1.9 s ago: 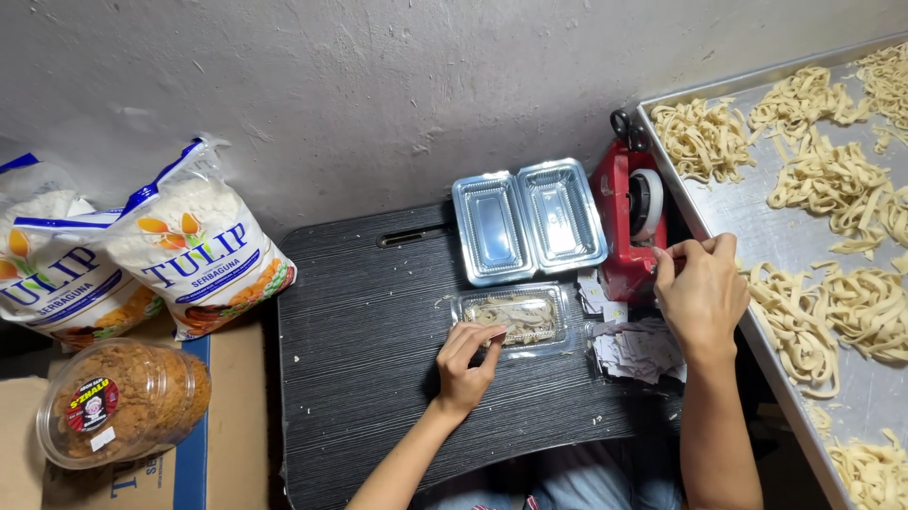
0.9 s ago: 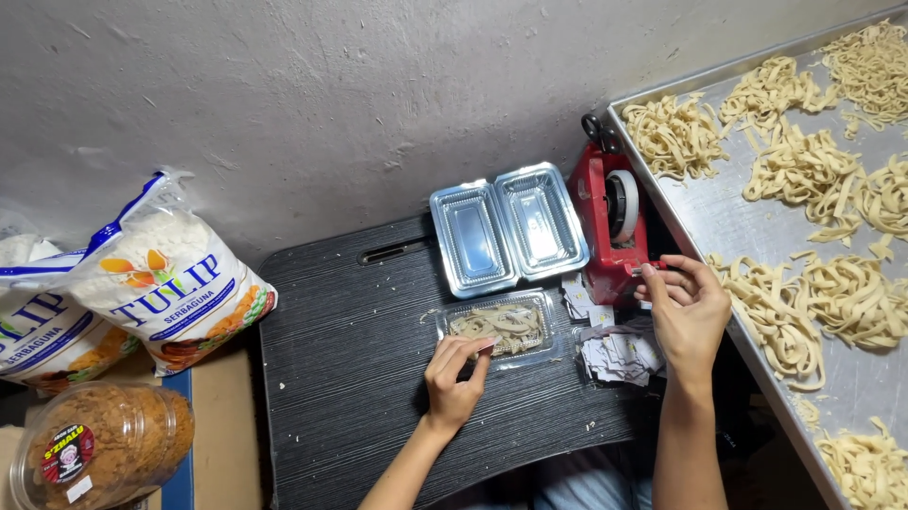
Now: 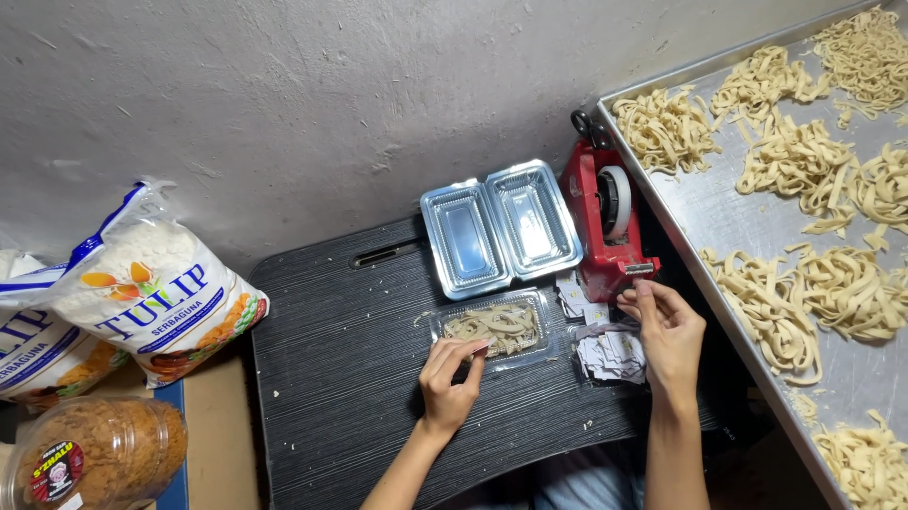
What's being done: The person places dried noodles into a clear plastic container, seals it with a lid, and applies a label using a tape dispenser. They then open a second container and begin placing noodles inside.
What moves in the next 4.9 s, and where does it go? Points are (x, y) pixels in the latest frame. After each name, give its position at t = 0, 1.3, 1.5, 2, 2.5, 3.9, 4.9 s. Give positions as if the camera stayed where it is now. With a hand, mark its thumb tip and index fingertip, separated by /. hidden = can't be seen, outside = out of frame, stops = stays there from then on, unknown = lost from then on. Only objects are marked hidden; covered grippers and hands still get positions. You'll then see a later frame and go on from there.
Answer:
small white paper label: (480, 350) (479, 345) (480, 350) (461, 336) (457, 337) (466, 337) (492, 329)
strip of clear tape: (634, 286) (625, 295) (550, 324) (468, 336) (463, 337) (468, 336) (495, 328)
left hand: (483, 351)/(484, 343) (465, 348)/(475, 346) (465, 351)/(477, 350) (449, 340)/(452, 348) (442, 332)/(447, 327) (464, 339)/(461, 322) (484, 341)/(481, 330)
right hand: (638, 286)/(632, 282) (636, 292)/(633, 290) (548, 338)/(554, 310) (469, 346)/(466, 308) (472, 339)/(471, 342) (475, 340)/(469, 337) (508, 335)/(496, 282)

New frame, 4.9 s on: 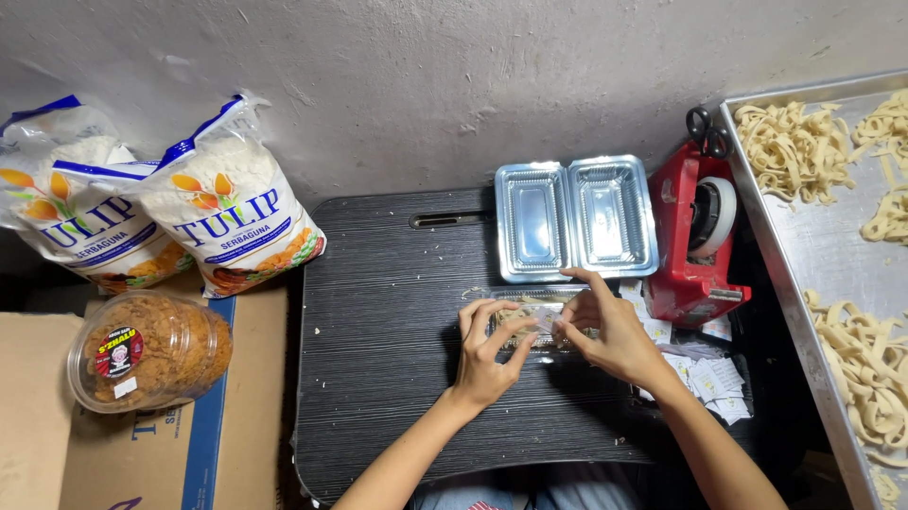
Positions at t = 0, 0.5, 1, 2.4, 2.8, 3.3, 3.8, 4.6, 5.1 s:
clear plastic container filled with noodles: (539, 322) (539, 322) (539, 322) (539, 322) (545, 321) (484, 323) (416, 283) (376, 217) (376, 217)
small white paper label: (545, 322) (545, 322) (545, 323) (545, 322) (545, 323) (473, 315) (408, 280) (371, 212) (371, 212)
left hand: (533, 332)/(534, 321) (540, 337)/(539, 338) (540, 338)/(543, 337) (538, 338)/(534, 343) (510, 326)/(512, 316) (431, 288)/(449, 288) (373, 274)/(359, 258) (383, 270)/(364, 245) (395, 274)/(399, 262)
right hand: (560, 332)/(560, 275) (561, 322)/(567, 255) (565, 313)/(547, 270) (567, 306)/(556, 276) (580, 320)/(608, 306) (520, 368)/(519, 338) (440, 376)/(427, 324) (417, 267)/(414, 239) (428, 273)/(417, 259)

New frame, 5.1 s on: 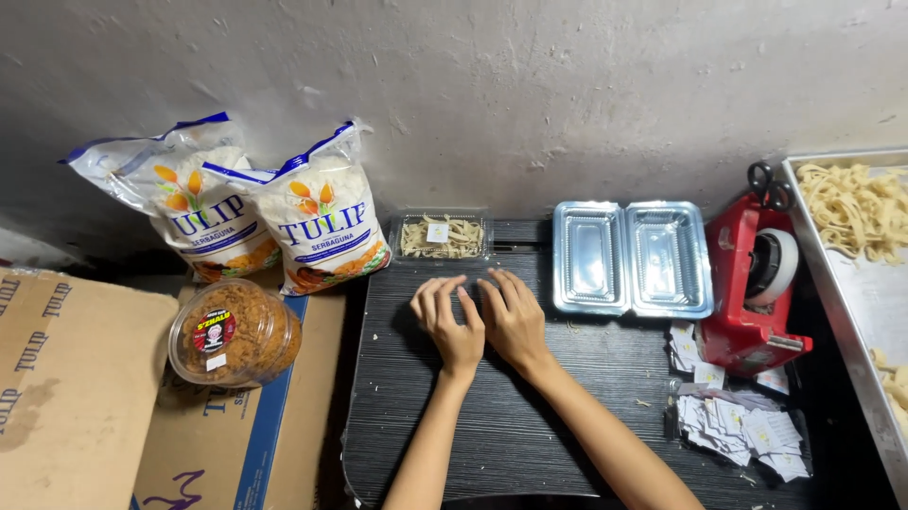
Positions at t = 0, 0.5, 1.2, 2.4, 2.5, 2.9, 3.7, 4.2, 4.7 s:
clear plastic clamshell container: hidden hidden (635, 257) (643, 254) (646, 253) (632, 258) (575, 316) (591, 354) (588, 371)
left hand: (458, 290)/(464, 279) (524, 299)/(517, 287) (534, 285)/(556, 284) (605, 325)/(600, 292) (602, 321)/(600, 293) (618, 347)/(602, 286) (529, 288)/(547, 312) (503, 282)/(529, 290) (514, 290)/(545, 284)
right hand: (487, 294)/(478, 279) (555, 304)/(563, 293) (561, 305)/(565, 301) (709, 309)/(697, 302) (716, 315)/(702, 307) (686, 327)/(667, 319) (591, 311)/(588, 318) (548, 410)/(555, 399) (533, 400)/(562, 358)

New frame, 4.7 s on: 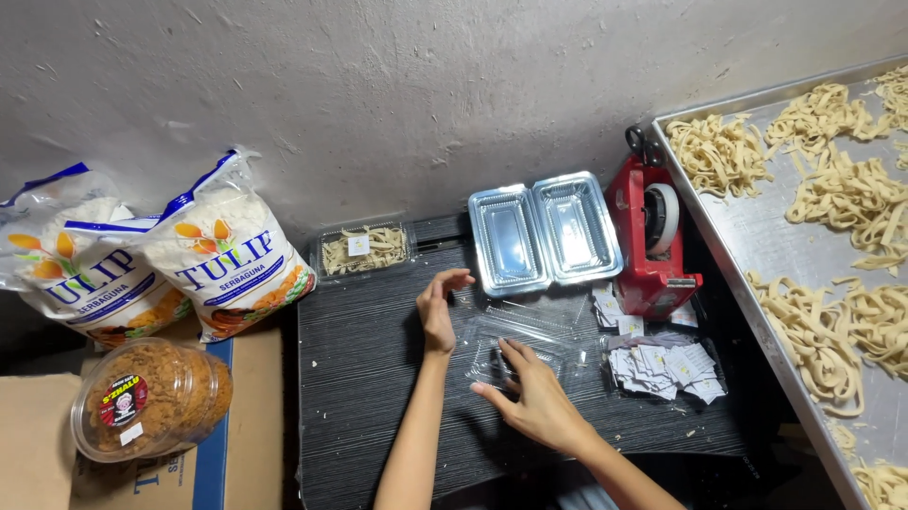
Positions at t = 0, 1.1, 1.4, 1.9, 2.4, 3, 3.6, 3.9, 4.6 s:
clear plastic clamshell container: (519, 347) (501, 400) (515, 409) (531, 380) (538, 376) stops
flat noodle strand: hidden hidden hidden hidden (755, 137) (794, 117) (579, 305) (517, 311) (530, 321)
left hand: (437, 285)/(467, 273) (428, 287)/(448, 277) (437, 289)/(456, 279) (439, 292)/(459, 278) (498, 330)/(481, 303) (493, 319)/(483, 297) (474, 298)/(473, 304) (524, 334)/(518, 293) (524, 317)/(520, 304)
right hand: (473, 386)/(497, 339) (488, 401)/(491, 370) (510, 424)/(518, 393) (526, 403)/(538, 368) (730, 147)/(758, 119) (815, 81)/(833, 65) (605, 256)/(601, 234) (517, 307)/(509, 283) (522, 323)/(510, 289)

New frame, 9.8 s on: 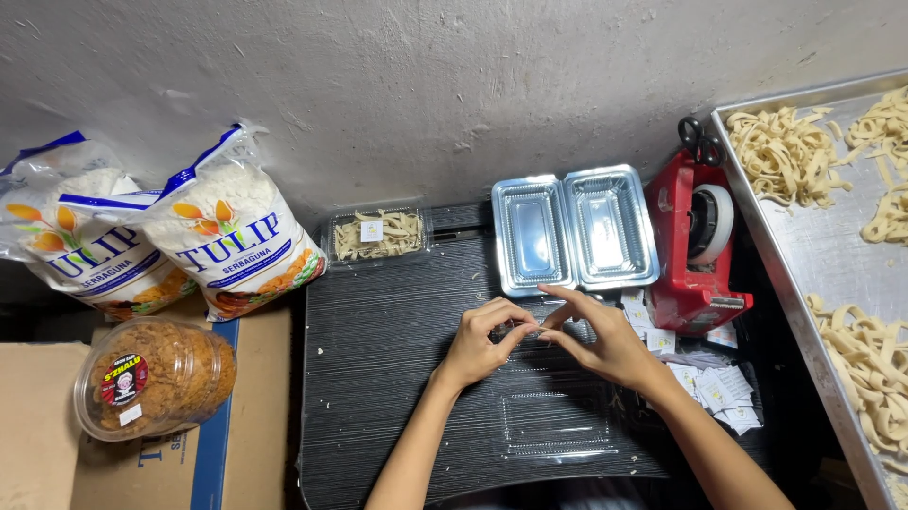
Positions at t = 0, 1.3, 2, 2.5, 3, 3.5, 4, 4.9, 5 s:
flat noodle strand: (539, 330) (542, 326) (540, 332) (534, 343) (540, 333) (532, 345) (538, 350) (537, 359) (537, 359)
left hand: (535, 325)/(538, 325) (533, 325)/(537, 321) (534, 329)/(531, 329) (540, 335)/(542, 328) (545, 341)/(548, 324) (537, 328)/(537, 323) (542, 336)/(542, 331) stops
right hand: (546, 336)/(537, 289) (557, 329)/(548, 280) (553, 338)/(549, 278) (546, 342)/(543, 287) (552, 339)/(545, 285) (554, 335)/(548, 277) (555, 360)/(547, 304) (772, 192)/(829, 182) (776, 187)/(808, 198)

